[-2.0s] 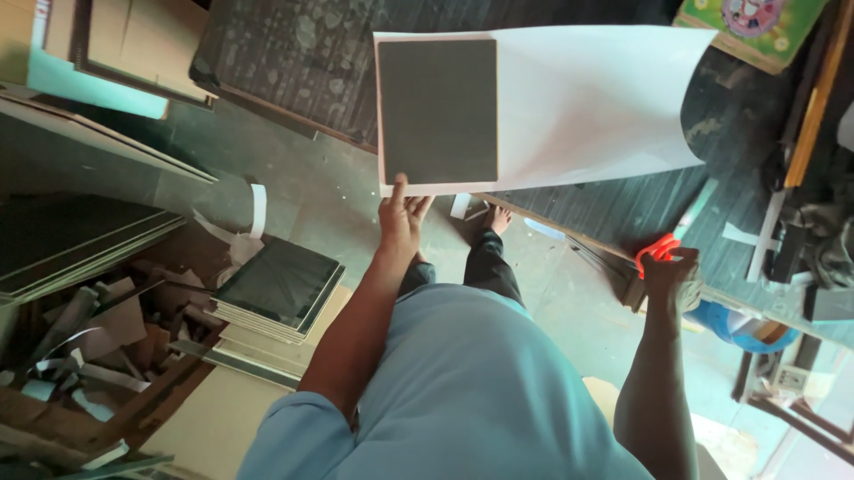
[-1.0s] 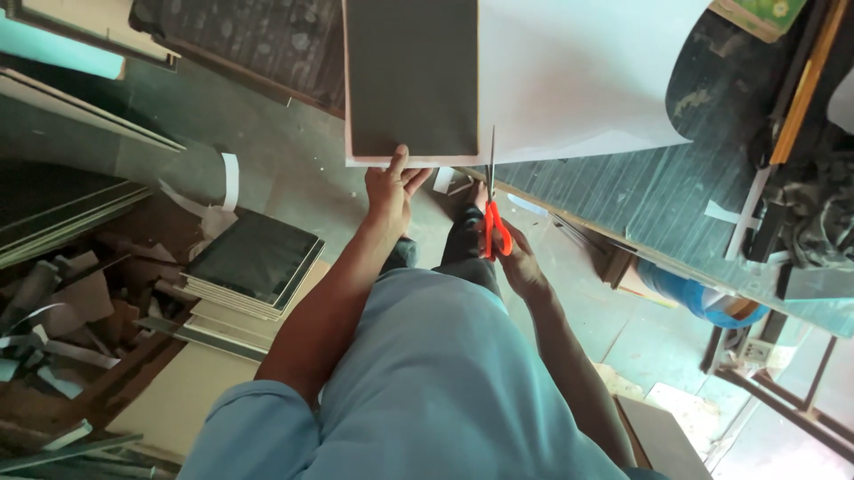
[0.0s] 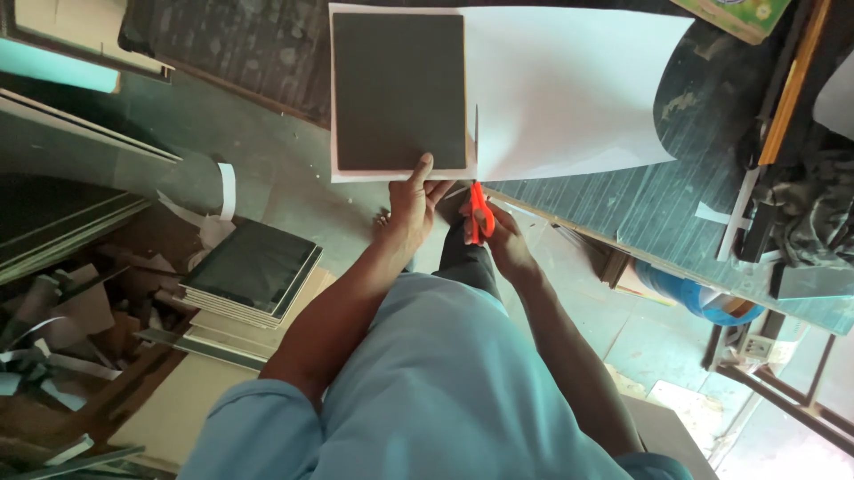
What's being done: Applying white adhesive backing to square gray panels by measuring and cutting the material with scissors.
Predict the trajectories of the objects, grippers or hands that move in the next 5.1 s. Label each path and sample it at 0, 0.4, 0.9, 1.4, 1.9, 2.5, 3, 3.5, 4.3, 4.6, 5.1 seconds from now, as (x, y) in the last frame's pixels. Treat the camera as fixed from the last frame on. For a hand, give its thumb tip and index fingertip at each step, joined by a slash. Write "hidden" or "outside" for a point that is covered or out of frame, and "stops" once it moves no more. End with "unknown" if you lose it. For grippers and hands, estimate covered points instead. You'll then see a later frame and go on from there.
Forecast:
orange-handled scissors: (478, 191) (481, 183) (478, 160) (486, 143) (486, 122) (495, 110) (743, 196) (794, 240) (781, 205) stops
dark gray panel: (399, 91) (406, 93) (398, 95) (406, 100) (407, 104) (414, 107) (443, 94) outside outside outside hidden
gray panel with green picture side: (737, 13) (737, 13) (737, 13) (737, 13) (737, 13) (737, 13) (737, 13) (737, 13) (737, 13) (737, 13) outside
white adhesive backing sheet: (550, 91) (557, 96) (556, 92) (573, 110) (580, 99) (788, 49) stops
left hand: (430, 156)/(429, 149) (432, 160)/(435, 159) (427, 160)/(427, 158) (428, 162)/(430, 160) (430, 166)/(431, 161) (434, 168)/(436, 163) (466, 185)/(465, 172) outside outside (729, 6)/outside (733, 16)/(704, 15)
right hand: (480, 214)/(464, 215) (481, 199)/(466, 202) (480, 180)/(468, 188) (490, 170)/(472, 171) (486, 144)/(472, 145) (490, 130)/(479, 130) (701, 219)/(706, 212) (760, 255)/(777, 262) (805, 269)/(813, 279) outside (851, 73)/outside

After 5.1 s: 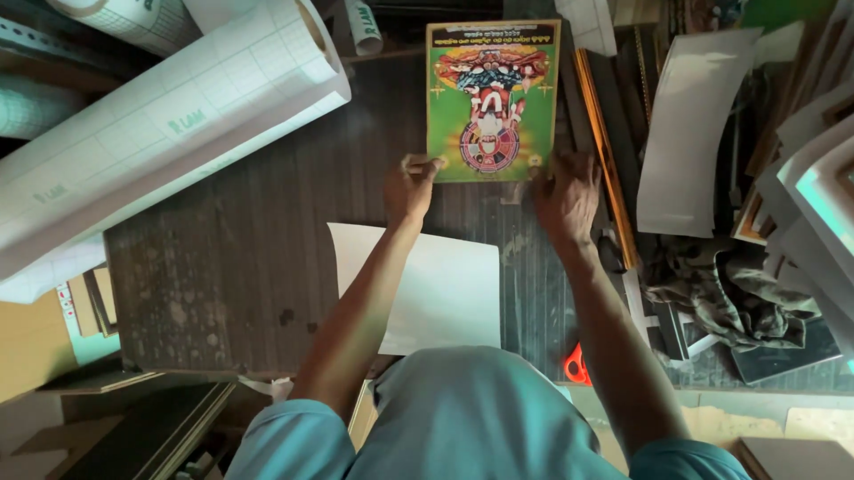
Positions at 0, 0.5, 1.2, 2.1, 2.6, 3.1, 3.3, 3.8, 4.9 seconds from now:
orange-handled scissors: (578, 360) (578, 360) (578, 360) (578, 360) (578, 360) (578, 360) (578, 360) (578, 360) (559, 273)
gray panel with green picture side: (491, 101) (495, 113) (394, 267) (384, 257) (376, 259) (377, 259) (377, 260) (373, 261) (363, 246)
left hand: (442, 162)/(430, 163) (441, 153)/(435, 152) (347, 286)/(338, 255) (318, 286)/(307, 256) (313, 286)/(307, 258) (309, 280)/(308, 259) (307, 280)/(307, 258) (309, 280)/(310, 258) (307, 318)/(306, 320)
right hand: (541, 172)/(550, 157) (550, 157)/(558, 154) (426, 259)/(406, 242) (421, 275)/(423, 239) (418, 284)/(418, 241) (418, 284)/(415, 241) (417, 286)/(415, 242) (416, 287)/(413, 244) (569, 302)/(586, 292)

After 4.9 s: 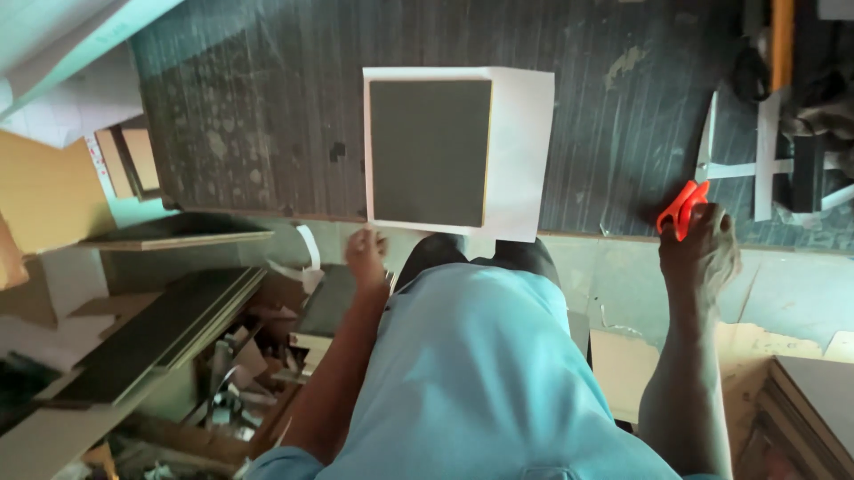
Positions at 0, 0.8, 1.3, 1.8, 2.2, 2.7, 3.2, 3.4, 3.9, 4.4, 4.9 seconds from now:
orange-handled scissors: (695, 183) (546, 299) (507, 312) (503, 289) (496, 272) (504, 277) (502, 272) (500, 246) (504, 222) (507, 195) (536, 155)
gray panel with green picture side: (430, 152) (443, 153) (442, 162) (441, 155) (435, 151) (439, 151) (437, 147) (438, 148) (441, 152) (440, 163) (433, 177)
white adhesive backing sheet: (514, 156) (527, 157) (528, 159) (529, 151) (527, 147) (531, 150) (529, 149) (531, 151) (537, 154) (538, 153) (644, 125)
left hand: (369, 226)/(368, 229) (412, 229)/(416, 232) (427, 238)/(434, 231) (462, 221)/(469, 222) (457, 217)/(467, 217) (461, 219)/(468, 219) (458, 215)/(465, 215) (460, 217)/(465, 217) (459, 220)/(466, 216) (452, 229)/(461, 224) (445, 244)/(453, 237)
right hand: (674, 227)/(699, 216) (548, 328)/(546, 324) (513, 343)/(504, 337) (507, 319)/(499, 307) (504, 302)/(494, 289) (510, 306)/(499, 294) (505, 296)/(498, 293) (503, 272)/(493, 268) (511, 240)/(503, 245) (507, 205)/(497, 208) (539, 174)/(533, 175)

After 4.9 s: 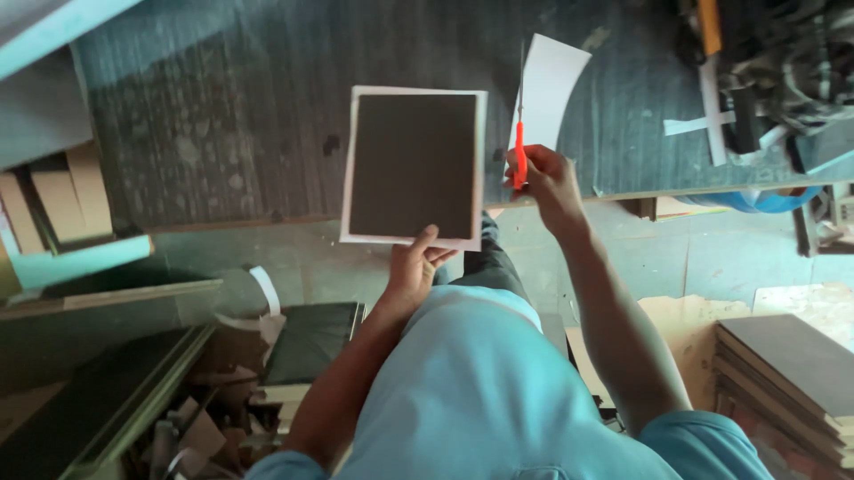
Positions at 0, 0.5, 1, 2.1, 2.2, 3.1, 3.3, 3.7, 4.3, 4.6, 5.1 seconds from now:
orange-handled scissors: (519, 131) (649, 169) (682, 184) (709, 156) stops
gray panel with green picture side: (414, 165) (513, 79) outside hidden hidden hidden hidden hidden hidden hidden hidden
long white adhesive roll: (47, 24) (47, 24) (47, 24) (47, 24) (47, 24) outside outside outside (132, 17) (162, 29) outside
left hand: (433, 230)/(439, 223) (510, 175)/(508, 163) outside (364, 135)/(365, 127) (313, 100)/(324, 97) (211, 33)/(225, 27) (234, 16)/(222, 21) (212, 4)/(222, 24) (207, 60)/(234, 15) (221, 84)/(239, 50) (108, 40)/(122, 33)
right hand: (520, 153)/(513, 155) (635, 200)/(645, 197) (665, 211)/(672, 208) (583, 112)/(588, 106) (573, 32)/(574, 27) outside (540, 17)/(533, 1) (461, 71)/(462, 45) (245, 76)/(260, 47) (167, 86)/(176, 67) outside

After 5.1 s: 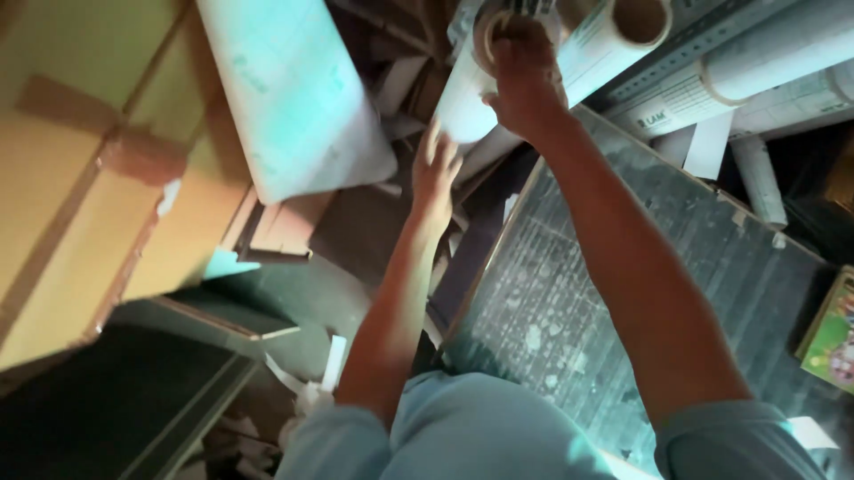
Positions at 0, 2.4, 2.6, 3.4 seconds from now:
long white adhesive roll: (480, 73) (503, 111) stops
left hand: (443, 141)/(436, 125) (640, 274)/(624, 244) (641, 272)/(624, 245) (748, 311)/(694, 274)

